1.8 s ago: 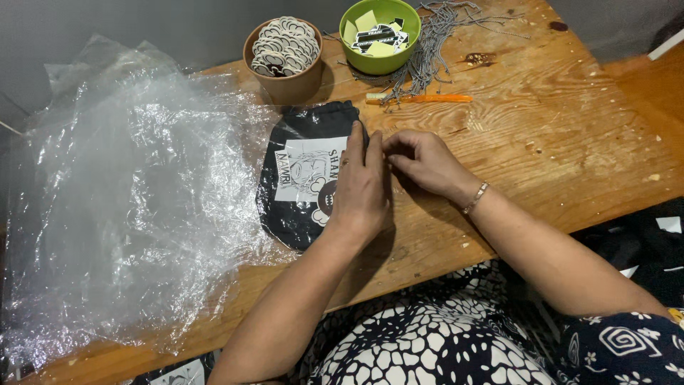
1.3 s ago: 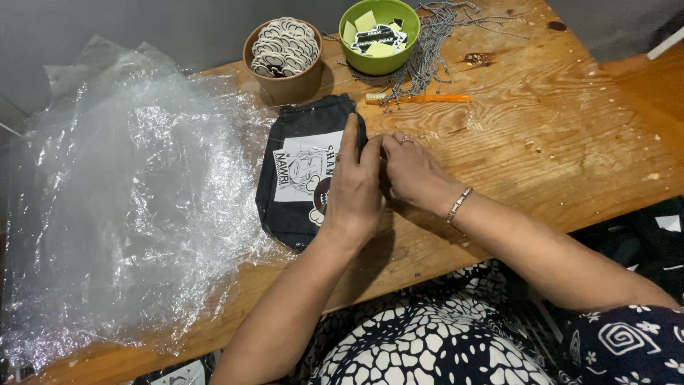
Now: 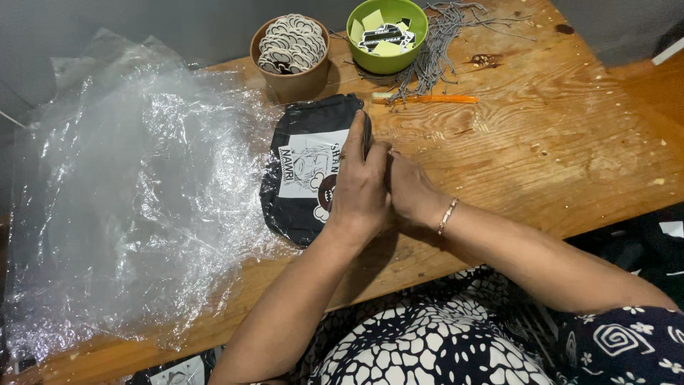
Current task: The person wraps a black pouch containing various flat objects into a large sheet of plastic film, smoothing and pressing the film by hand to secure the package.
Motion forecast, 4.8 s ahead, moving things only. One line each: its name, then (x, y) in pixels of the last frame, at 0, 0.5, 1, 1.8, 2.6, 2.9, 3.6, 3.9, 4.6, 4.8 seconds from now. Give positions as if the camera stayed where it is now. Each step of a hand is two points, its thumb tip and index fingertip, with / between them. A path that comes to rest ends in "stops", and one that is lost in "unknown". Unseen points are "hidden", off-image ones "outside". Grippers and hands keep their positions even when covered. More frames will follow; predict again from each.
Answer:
black pouch with white label and skull tag: (315, 171) (324, 169) (359, 164) (381, 165) (347, 167) (346, 165) (338, 169) (369, 162) (345, 172) (344, 173)
clear plastic bag: (314, 174) (319, 173) (344, 172) (364, 171) (352, 172) (355, 171) (349, 174) (372, 164) (360, 170) (357, 170)
left hand: (384, 167)/(387, 146) (392, 167)/(393, 148) (425, 165)/(385, 130) (428, 177)/(392, 142) (444, 183)/(414, 146) (431, 181)/(401, 144) (425, 170)/(400, 139) (394, 159)/(363, 136) (418, 170)/(375, 126) (417, 169)/(378, 127)
right hand: (383, 184)/(373, 169) (382, 202)/(369, 188) (426, 185)/(427, 189) (427, 151)/(422, 144) (403, 126)/(402, 135) (437, 98)/(400, 121) (398, 124)/(397, 122) (447, 78)/(423, 113) (407, 84)/(375, 104) (422, 76)/(382, 109)

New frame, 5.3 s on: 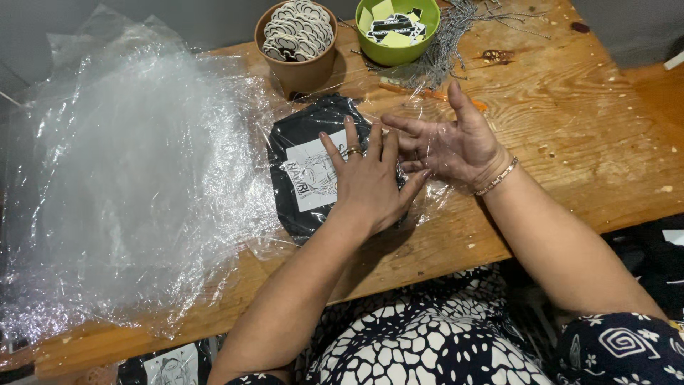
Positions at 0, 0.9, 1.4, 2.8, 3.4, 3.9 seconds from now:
black pouch with white label and skull tag: (335, 169) (329, 170) (315, 172) (321, 171) (299, 177) (298, 177)
left hand: (429, 169)/(394, 126) (424, 160)/(389, 124) (420, 161)/(388, 127) (416, 155)/(377, 130) (420, 153)/(379, 124) (408, 140)/(375, 107)
right hand: (455, 84)/(381, 122) (422, 150)/(408, 142) (398, 161)/(376, 153) (371, 170)/(362, 138) (388, 156)/(374, 127) (396, 149)/(378, 123)

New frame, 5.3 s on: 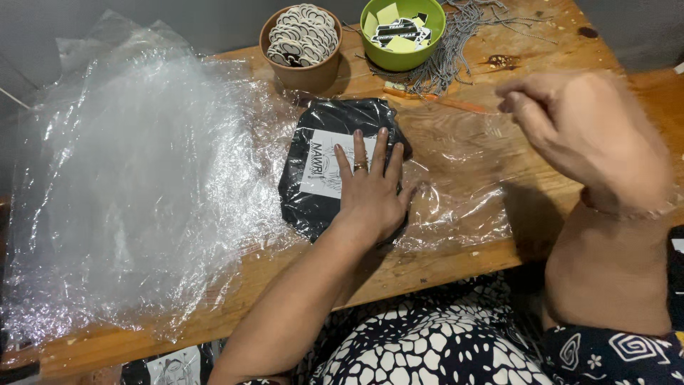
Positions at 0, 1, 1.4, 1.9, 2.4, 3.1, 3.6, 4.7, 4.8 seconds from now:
black pouch with white label and skull tag: (342, 171) (331, 172) (325, 171) (317, 178) (317, 178) (318, 178) (325, 180) stops
clear plastic bag: (392, 173) (379, 169) (376, 169) (368, 173) (370, 173) (374, 171) stops
left hand: (418, 182)/(400, 144) (396, 186)/(381, 145) (394, 195)/(367, 145) (407, 197)/(380, 165) (393, 196)/(373, 153) (396, 201)/(381, 152) (368, 179)/(348, 151) (376, 151)/(355, 103) (377, 153)/(353, 103)
right hand: (513, 98)/(500, 96) (383, 136)/(383, 134) (363, 141)/(365, 129) (354, 141)/(356, 138) (363, 118)/(371, 113) (346, 140)/(364, 118) (371, 171)/(375, 132) (348, 159)/(354, 117) (339, 141)/(346, 102)

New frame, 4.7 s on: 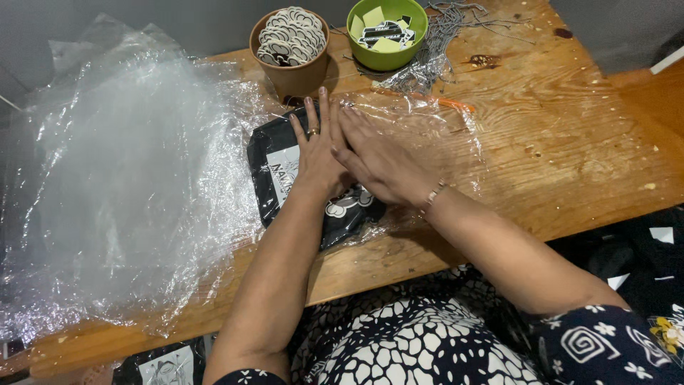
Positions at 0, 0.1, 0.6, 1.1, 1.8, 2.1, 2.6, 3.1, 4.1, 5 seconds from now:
left hand: (361, 148)/(339, 102) (362, 149)/(337, 102) (360, 153)/(343, 109) (359, 142)/(345, 112) (359, 138)/(339, 105) (353, 144)/(334, 106) (355, 149)/(346, 114) (357, 133)/(352, 115) (373, 160)/(362, 146) (359, 161)/(352, 153)
right hand: (332, 154)/(338, 114) (324, 137)/(330, 101) (319, 149)/(331, 114) (374, 155)/(397, 114) (386, 157)/(413, 122) (325, 134)/(331, 105) (324, 157)/(342, 123) (342, 177)/(364, 129) (372, 199)/(372, 180) (362, 204)/(360, 172)

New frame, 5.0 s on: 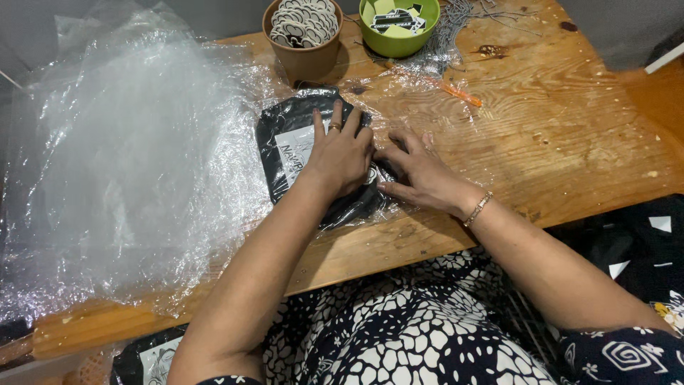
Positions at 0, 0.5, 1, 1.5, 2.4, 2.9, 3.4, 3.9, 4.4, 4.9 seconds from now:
left hand: (373, 146)/(364, 139) (381, 162)/(372, 126) (382, 163)/(370, 127) (380, 162)/(370, 123) (383, 159)/(372, 121) (383, 157)/(371, 119) (376, 159)/(365, 117) (367, 145)/(367, 114) (362, 143)/(365, 119) (373, 149)/(368, 112)
right hand: (375, 189)/(373, 158) (385, 128)/(393, 105) (367, 91)/(362, 83) (375, 77)/(375, 81) (395, 91)/(409, 89) (385, 58)/(388, 42) (345, 102)/(371, 79) (354, 127)/(369, 101) (349, 176)/(363, 131) (371, 148)/(388, 106)

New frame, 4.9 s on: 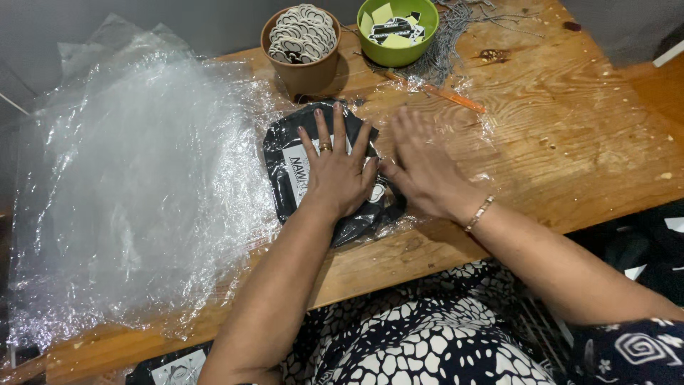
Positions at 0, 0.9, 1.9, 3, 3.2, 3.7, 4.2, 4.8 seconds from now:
black pouch with white label and skull tag: (331, 174) (334, 175) (333, 174) (341, 173) (351, 162) (358, 157) (356, 101) (362, 139)
clear plastic bag: (379, 166) (382, 166) (381, 165) (378, 154) (382, 127) (361, 126) (358, 73) (362, 125)
left hand: (376, 161)/(369, 123) (378, 161)/(367, 130) (357, 166)/(341, 131) (349, 68)/(342, 67) (313, 51)/(301, 63) (286, 86)/(284, 85) (250, 44)/(264, 57) (261, 132)/(274, 137)
right hand: (374, 161)/(390, 116) (366, 130)/(379, 100) (370, 148)/(382, 115) (408, 110)/(411, 107) (447, 100)/(466, 140) (446, 97)/(447, 103) (470, 2)/(464, 12) (458, 91)/(456, 98)

